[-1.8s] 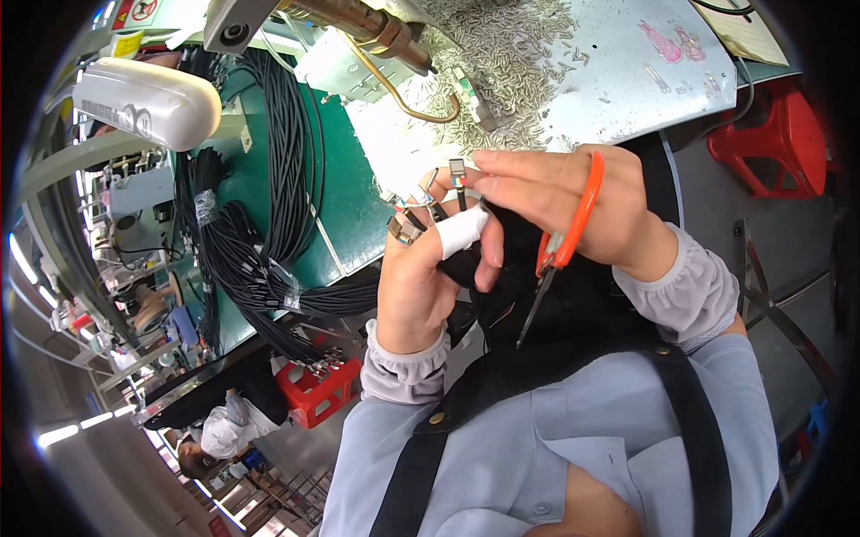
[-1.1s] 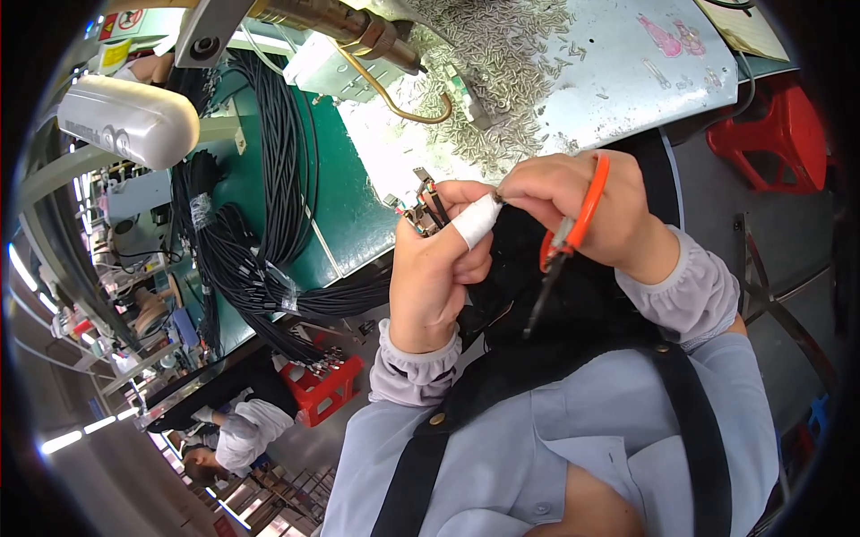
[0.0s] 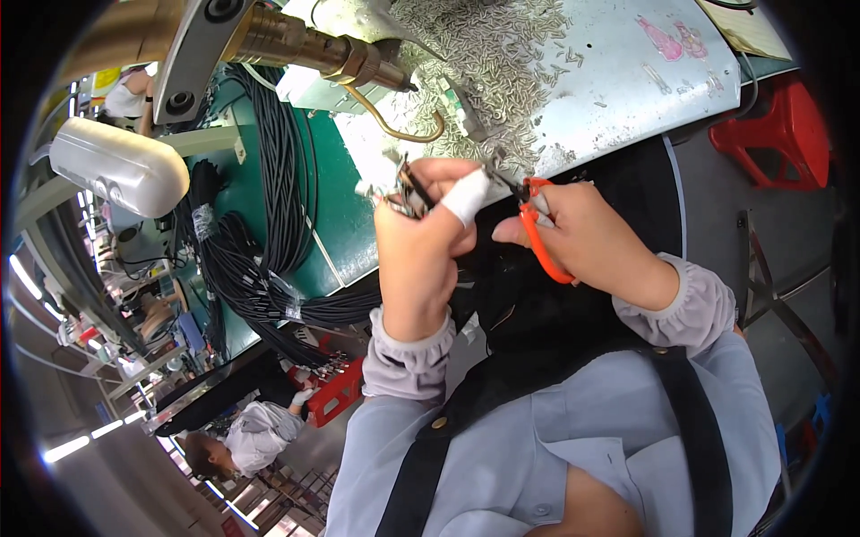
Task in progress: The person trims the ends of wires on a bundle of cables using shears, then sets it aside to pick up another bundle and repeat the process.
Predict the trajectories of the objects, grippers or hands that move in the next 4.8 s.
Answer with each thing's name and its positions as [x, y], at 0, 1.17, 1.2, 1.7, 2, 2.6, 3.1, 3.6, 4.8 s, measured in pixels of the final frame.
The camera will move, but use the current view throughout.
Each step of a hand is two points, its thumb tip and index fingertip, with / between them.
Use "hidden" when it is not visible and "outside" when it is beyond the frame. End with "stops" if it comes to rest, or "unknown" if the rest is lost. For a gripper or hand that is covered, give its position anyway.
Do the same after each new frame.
orange-handled shears: [532, 211] [480, 77] [480, 76] [505, 81] [644, 184] [542, 149] [578, 233] [558, 249] [525, 238]
bundle of black cables with metal connectors: [419, 212] [402, 174] [402, 174] [399, 189] [406, 227] [442, 244] [421, 251] [437, 265] [425, 279]
left hand: [471, 184]/[461, 174] [422, 124]/[416, 127] [423, 126]/[415, 128] [422, 143]/[428, 120] [447, 188]/[447, 157] [487, 216]/[478, 180] [466, 220]/[461, 189] [490, 232]/[467, 207] [464, 231]/[442, 218]
right hand: [503, 237]/[536, 235] [466, 97]/[471, 98] [466, 98]/[472, 100] [473, 104]/[478, 105] [588, 93]/[583, 80] [506, 156]/[514, 149] [505, 207]/[503, 200] [503, 208]/[504, 199] [500, 261]/[536, 234]

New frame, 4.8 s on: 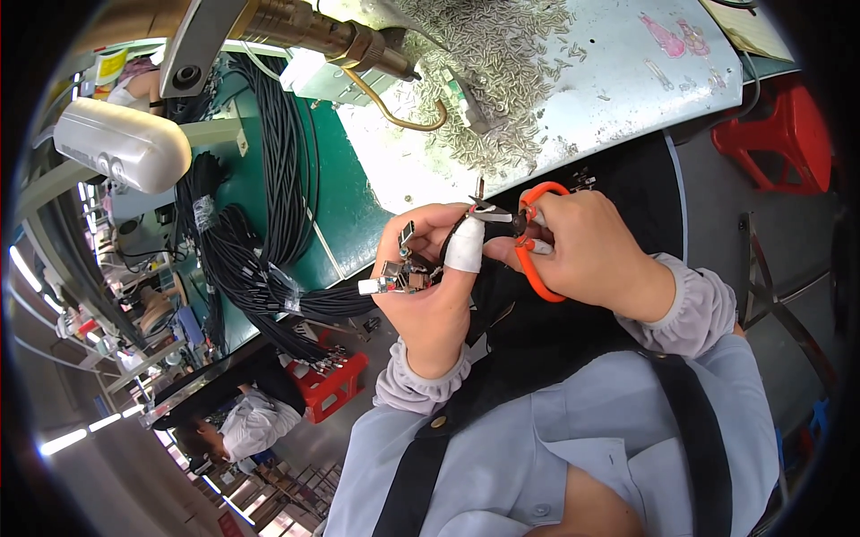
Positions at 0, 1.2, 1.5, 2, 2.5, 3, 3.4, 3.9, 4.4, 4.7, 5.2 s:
orange-handled shears: [528, 232] [487, 57] [486, 56] [491, 67] [688, 129] [520, 212] [563, 191] [596, 128] [563, 215] [560, 262] [555, 225]
bundle of black cables with metal connectors: [427, 271] [416, 181] [412, 178] [410, 181] [404, 229] [447, 240] [480, 233] [490, 253] [458, 240] [446, 242] [446, 271]
left hand: [467, 224]/[445, 210] [426, 109]/[432, 108] [424, 112]/[430, 115] [423, 118]/[428, 111] [409, 176]/[420, 145] [460, 203]/[470, 147] [509, 227]/[501, 173] [528, 241]/[542, 217] [487, 225]/[497, 192] [483, 231]/[480, 202] [487, 235]/[474, 218]
right hand: [502, 255]/[539, 228] [461, 82]/[480, 97] [469, 81]/[469, 92] [467, 90]/[476, 99] [616, 82]/[614, 90] [493, 244]/[488, 207] [504, 227]/[498, 199] [535, 145]/[533, 160] [521, 184]/[515, 153] [522, 220]/[505, 197] [508, 210]/[510, 205]

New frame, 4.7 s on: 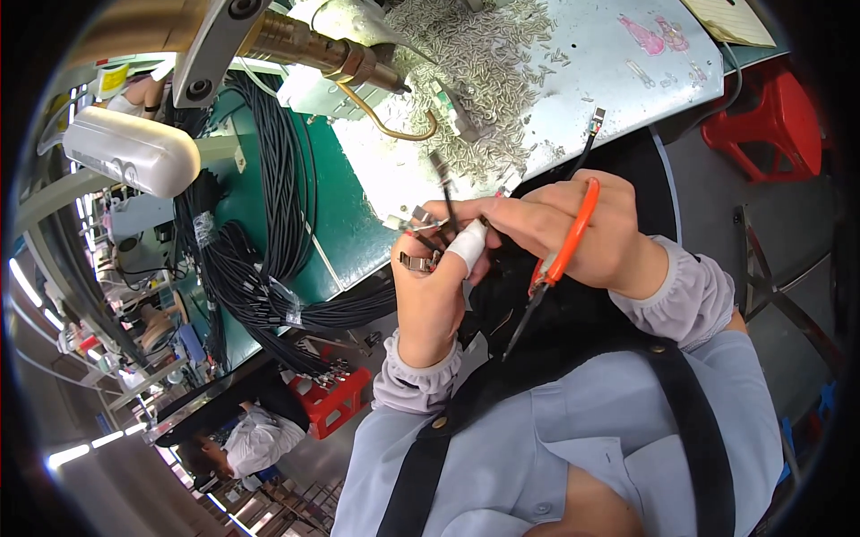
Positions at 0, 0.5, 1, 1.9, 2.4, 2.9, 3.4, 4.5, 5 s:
orange-handled shears: [552, 262] [544, 226] [531, 237] [471, 77] [471, 79] [541, 99] [531, 177] [536, 215] [539, 224]
bundle of black cables with metal connectors: [441, 248] [442, 277] [416, 267] [405, 188] [401, 185] [396, 213] [433, 242] [442, 264] [416, 270]
left hand: [475, 236]/[471, 209] [479, 240]/[466, 224] [462, 235]/[445, 216] [415, 121]/[418, 122] [413, 126]/[412, 127] [421, 174]/[430, 163] [468, 216]/[468, 183] [484, 227]/[462, 208] [463, 233]/[446, 217]
right hand: [513, 224]/[495, 202] [498, 214]/[500, 209] [496, 262]/[525, 220] [463, 99]/[472, 100] [452, 101]/[465, 103] [494, 117]/[501, 115] [486, 162]/[473, 138] [505, 203]/[504, 194] [499, 242]/[517, 217]

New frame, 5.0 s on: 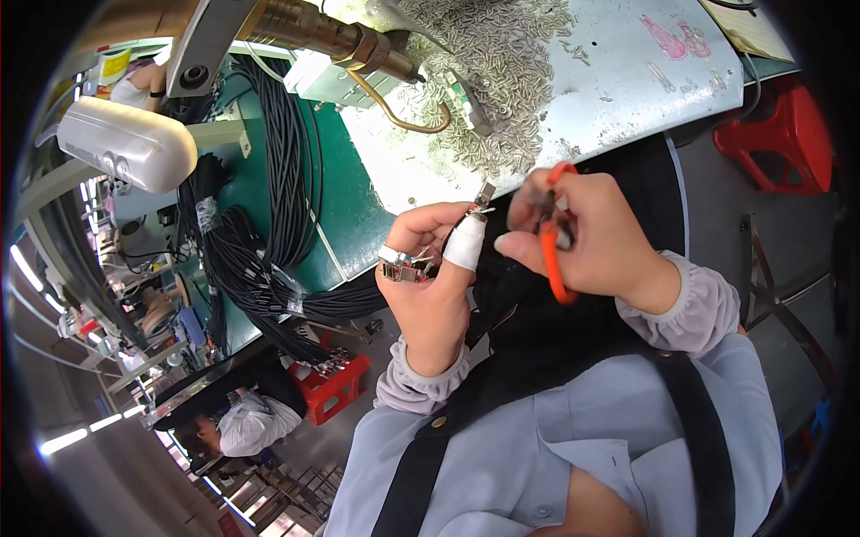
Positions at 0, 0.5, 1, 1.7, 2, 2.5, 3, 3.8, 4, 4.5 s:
orange-handled shears: [552, 224] [534, 231] [495, 66] [493, 71] [557, 104] [549, 145] [536, 192] [580, 231] [545, 252] [547, 226]
bundle of black cables with metal connectors: [423, 266] [423, 241] [413, 176] [413, 175] [415, 189] [467, 241] [480, 247] [418, 257] [432, 257] [419, 264]
left hand: [474, 229]/[456, 212] [472, 206]/[462, 191] [433, 115]/[431, 109] [434, 124]/[430, 114] [446, 163]/[453, 141] [509, 231]/[518, 201] [520, 229]/[512, 191] [476, 227]/[464, 201] [488, 227]/[475, 207] [473, 230]/[457, 213]
right hand: [511, 241]/[530, 215] [506, 251]/[535, 245] [475, 91]/[489, 97] [472, 96]/[489, 97] [513, 106]/[523, 113] [497, 173]/[515, 177] [501, 219]/[515, 203] [513, 220]/[508, 204] [511, 205]/[510, 198] [510, 242]/[533, 223]

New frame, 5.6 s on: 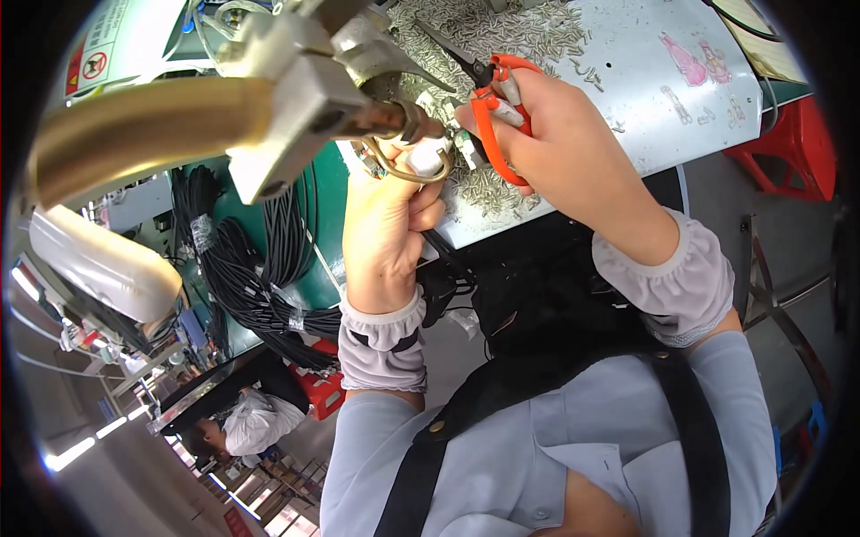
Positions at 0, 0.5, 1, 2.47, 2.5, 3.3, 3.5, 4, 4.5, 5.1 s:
orange-handled shears: [493, 97] [501, 101] [508, 197] [558, 263] [560, 270] [560, 242] [555, 259] [562, 259] [494, 87] [490, 93]
bundle of black cables with metal connectors: [410, 212] [408, 214] [482, 276] [427, 290] [428, 288] [436, 310] [423, 311] [407, 266] [414, 208] [412, 209]
left hand: [424, 147]/[421, 144] [429, 155]/[434, 152] [507, 251]/[525, 241] [486, 262]/[467, 238] [487, 263]/[468, 239] [486, 266]/[466, 249] [470, 267]/[451, 250] [455, 233]/[444, 212] [428, 142]/[431, 136] [422, 158]/[421, 143]
right hand: [468, 118]/[496, 124] [478, 119]/[501, 131] [481, 235]/[491, 226] [507, 237]/[506, 224] [507, 236]/[506, 223] [512, 248]/[517, 239] [526, 281]/[547, 255] [528, 261]/[557, 259] [469, 117]/[488, 129] [470, 118]/[478, 125]

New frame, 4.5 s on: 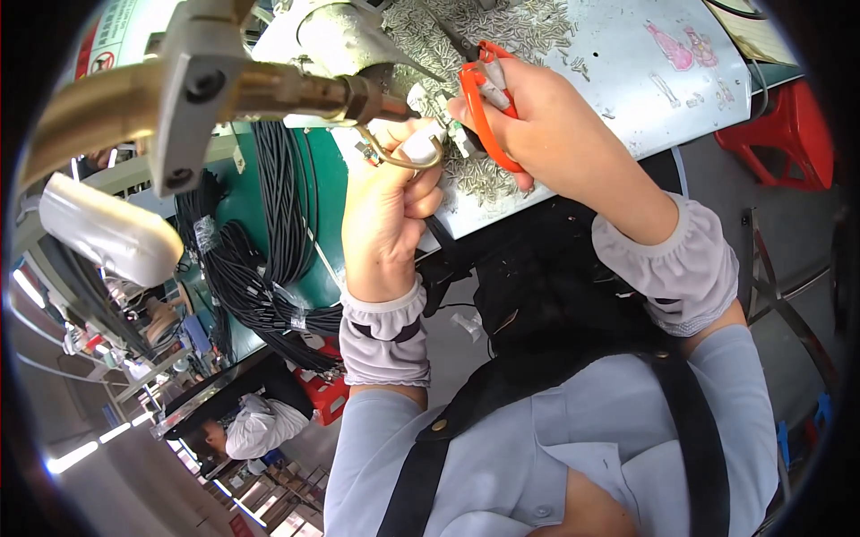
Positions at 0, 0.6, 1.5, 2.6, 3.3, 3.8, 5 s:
orange-handled shears: [482, 81] [480, 86] [557, 267] [555, 265] [548, 292] [562, 285] [587, 245]
bundle of black cables with metal connectors: [410, 199] [408, 200] [432, 279] [446, 304] [459, 309] [451, 303] [458, 295]
left hand: [422, 135]/[424, 129] [417, 150]/[415, 137] [479, 241]/[468, 230] [485, 254]/[467, 245] [492, 260]/[475, 252] [487, 267]/[451, 250] [499, 267]/[460, 244]
right hand: [460, 109]/[479, 121] [460, 111]/[469, 117] [522, 215]/[505, 202] [512, 242]/[510, 233] [513, 246]/[514, 243] [520, 245]/[517, 237] [518, 249]/[521, 242]

